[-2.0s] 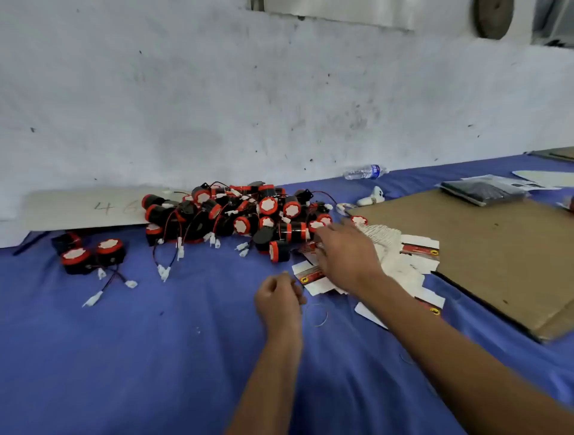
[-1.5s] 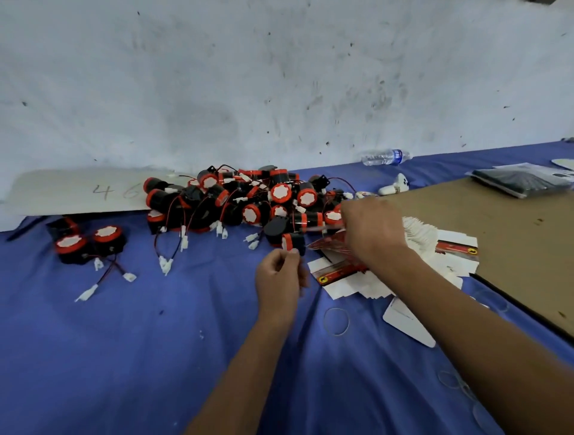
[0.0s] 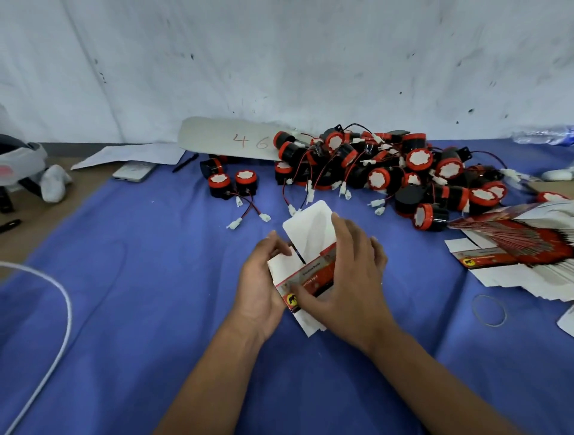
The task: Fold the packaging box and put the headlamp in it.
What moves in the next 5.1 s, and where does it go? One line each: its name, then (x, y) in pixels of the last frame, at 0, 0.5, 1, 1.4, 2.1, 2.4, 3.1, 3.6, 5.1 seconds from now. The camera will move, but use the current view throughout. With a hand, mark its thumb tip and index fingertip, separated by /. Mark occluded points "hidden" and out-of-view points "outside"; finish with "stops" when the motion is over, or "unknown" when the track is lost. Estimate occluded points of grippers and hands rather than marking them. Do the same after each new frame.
red and white packaging box: (307, 267) (301, 263) (293, 270) (335, 246) (317, 247) (308, 252) (309, 246) (323, 249) (293, 245)
left hand: (284, 237)/(288, 255) (299, 244)/(317, 245) (288, 271)/(295, 256) (300, 232)/(313, 235) (301, 259)/(301, 215) (292, 261)/(298, 222) (291, 269)/(299, 220) (297, 271)/(305, 217) (290, 244)/(286, 230)
right hand: (287, 282)/(333, 218) (277, 305)/(319, 217) (287, 314)/(310, 222) (345, 242)/(353, 218) (340, 242)/(313, 245) (291, 290)/(306, 224) (314, 261)/(326, 214) (308, 272)/(336, 214) (327, 264)/(315, 233)

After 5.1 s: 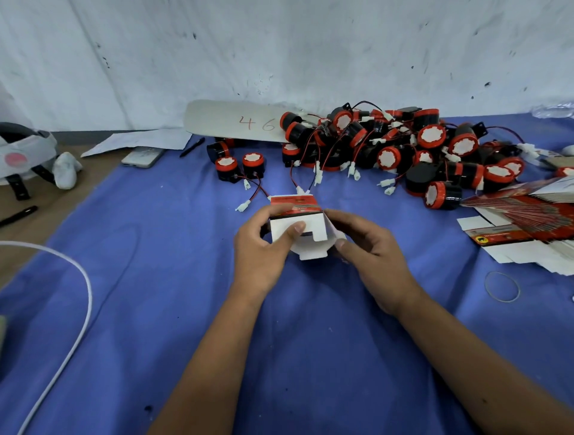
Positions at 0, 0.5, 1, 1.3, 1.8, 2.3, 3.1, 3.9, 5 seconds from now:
red and white packaging box: (302, 224) (310, 226) (320, 227) (310, 222) (312, 228) (322, 225) (317, 233) (332, 232) (326, 242)
left hand: (299, 224)/(295, 209) (311, 228)/(302, 208) (305, 221)/(303, 196) (289, 213)/(290, 197) (304, 232)/(300, 205) (291, 209)/(300, 193) (309, 221)/(309, 204) (320, 217)/(319, 209) (327, 238)/(324, 213)
right hand: (337, 242)/(324, 212) (326, 240)/(327, 204) (338, 235)/(332, 208) (350, 222)/(335, 203) (325, 237)/(329, 198) (336, 229)/(339, 206) (318, 252)/(321, 206) (331, 234)/(334, 203) (337, 248)/(330, 212)

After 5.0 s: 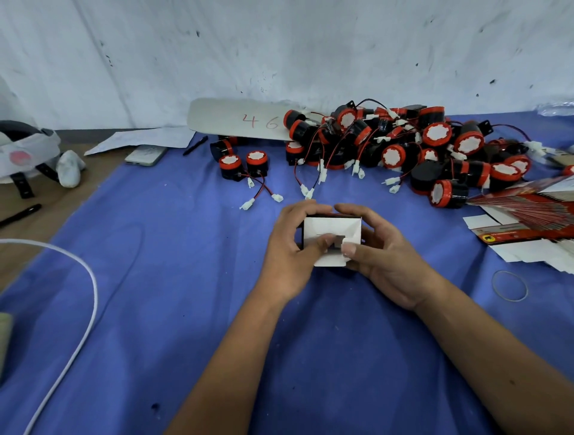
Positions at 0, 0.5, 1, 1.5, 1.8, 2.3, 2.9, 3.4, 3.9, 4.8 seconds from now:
red and white packaging box: (332, 240) (334, 237) (327, 236) (318, 228) (343, 227) (346, 230) (341, 222) (343, 229) (322, 222) (298, 231)
black and red headlamp with wire: (449, 194) (449, 194) (449, 194) (449, 194) (449, 194) (449, 194) (449, 194) (449, 194) (449, 194) (366, 219)
black and red headlamp with wire: (426, 177) (426, 177) (426, 177) (426, 177) (426, 177) (426, 177) (426, 177) (426, 177) (426, 177) (379, 196)
left hand: (333, 236)/(330, 211) (337, 231)/(341, 211) (332, 226)/(323, 209) (327, 222)/(307, 213) (326, 219)/(327, 215) (332, 230)/(335, 212) (317, 218)/(321, 209) (309, 219)/(320, 229) (315, 225)/(311, 221) (269, 239)/(277, 227)
right hand: (343, 246)/(335, 211) (335, 244)/(360, 219) (338, 229)/(355, 240) (322, 240)/(328, 240) (343, 225)/(354, 205) (346, 234)/(351, 214) (347, 232)/(352, 212) (339, 242)/(353, 210) (343, 243)/(343, 206) (354, 234)/(372, 198)

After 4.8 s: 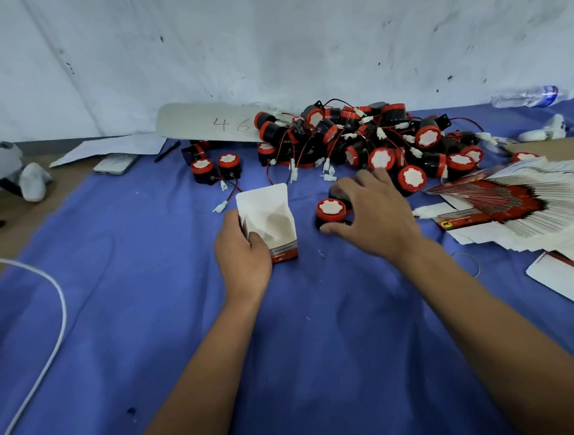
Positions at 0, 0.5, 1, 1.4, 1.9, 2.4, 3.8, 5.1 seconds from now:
red and white packaging box: (270, 230) (269, 230) (271, 233) (271, 233) (272, 232) (268, 234) (268, 234) (288, 200)
black and red headlamp with wire: (332, 213) (336, 228) (309, 198) (393, 71) (448, 29) (436, 85) (411, 181) (244, 225)
black and red headlamp with wire: (343, 191) (345, 197) (344, 203) (343, 209) (345, 216) hidden (347, 278) (374, 247)
left hand: (241, 239)/(248, 227) (245, 240)/(253, 220) (244, 229)/(253, 224) (243, 230)/(254, 225) (251, 225)/(252, 216) (379, 224)/(351, 204) (366, 241)/(381, 252) (277, 232)/(274, 210)
right hand: (322, 229)/(338, 194) (322, 240)/(337, 214) (307, 203)/(305, 188) (393, 80)/(384, 73) (433, 30)/(431, 32) (422, 96)/(435, 86) (417, 161)/(410, 163) (232, 249)/(246, 217)

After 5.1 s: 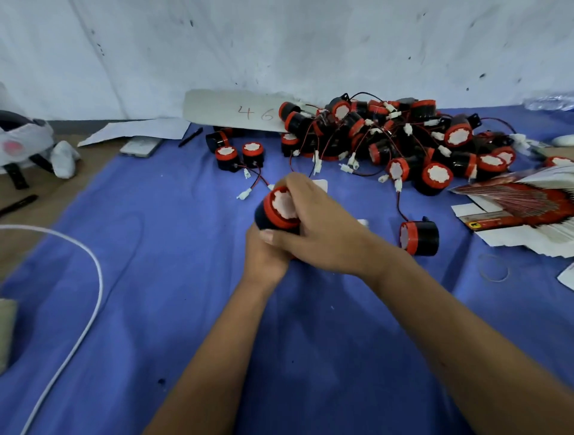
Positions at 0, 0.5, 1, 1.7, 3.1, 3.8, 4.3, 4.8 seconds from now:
red and white packaging box: (316, 190) (302, 223) (308, 224) (303, 224) (310, 225) (309, 225) (308, 224) (314, 224)
black and red headlamp with wire: (279, 211) (298, 217) (304, 226) hidden hidden hidden hidden hidden
left hand: (305, 221)/(303, 200) (273, 205)/(291, 213) (301, 219)/(293, 214) (286, 224)/(298, 224) (301, 221)/(301, 219) (298, 223)/(296, 229) (296, 227)/(303, 226) (302, 230)/(309, 218)
right hand: (263, 234)/(277, 204) (306, 228)/(295, 197) (350, 202)/(360, 207) (306, 216)/(297, 206) (310, 213)/(294, 215) (303, 209)/(304, 216) (277, 211)/(288, 223) (299, 217)/(300, 217)

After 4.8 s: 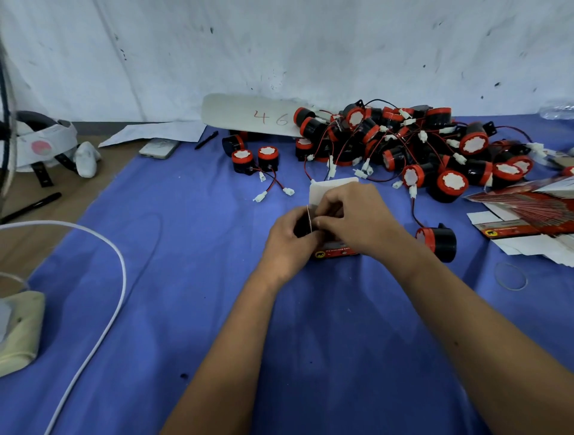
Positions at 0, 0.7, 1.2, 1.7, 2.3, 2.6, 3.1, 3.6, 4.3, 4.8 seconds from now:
red and white packaging box: (330, 228) (332, 227) (339, 231) (337, 233) (342, 233) (341, 238) (336, 248) (332, 256) (340, 246) (337, 245)
left hand: (319, 233)/(326, 222) (308, 222)/(331, 213) (316, 227)/(322, 216) (313, 225)/(310, 208) (332, 232)/(335, 227) (317, 230)/(334, 222) (316, 242)/(322, 231) (317, 246)/(326, 242) (330, 250)/(328, 236) (330, 265)/(323, 222)
right hand: (316, 220)/(318, 221) (322, 235)/(332, 252) (349, 210)/(351, 180) (336, 228)/(333, 207) (354, 216)/(338, 223) (350, 225)/(340, 215) (359, 236)/(339, 233) (339, 262)/(337, 243) (341, 247)/(336, 227) (345, 242)/(338, 226)

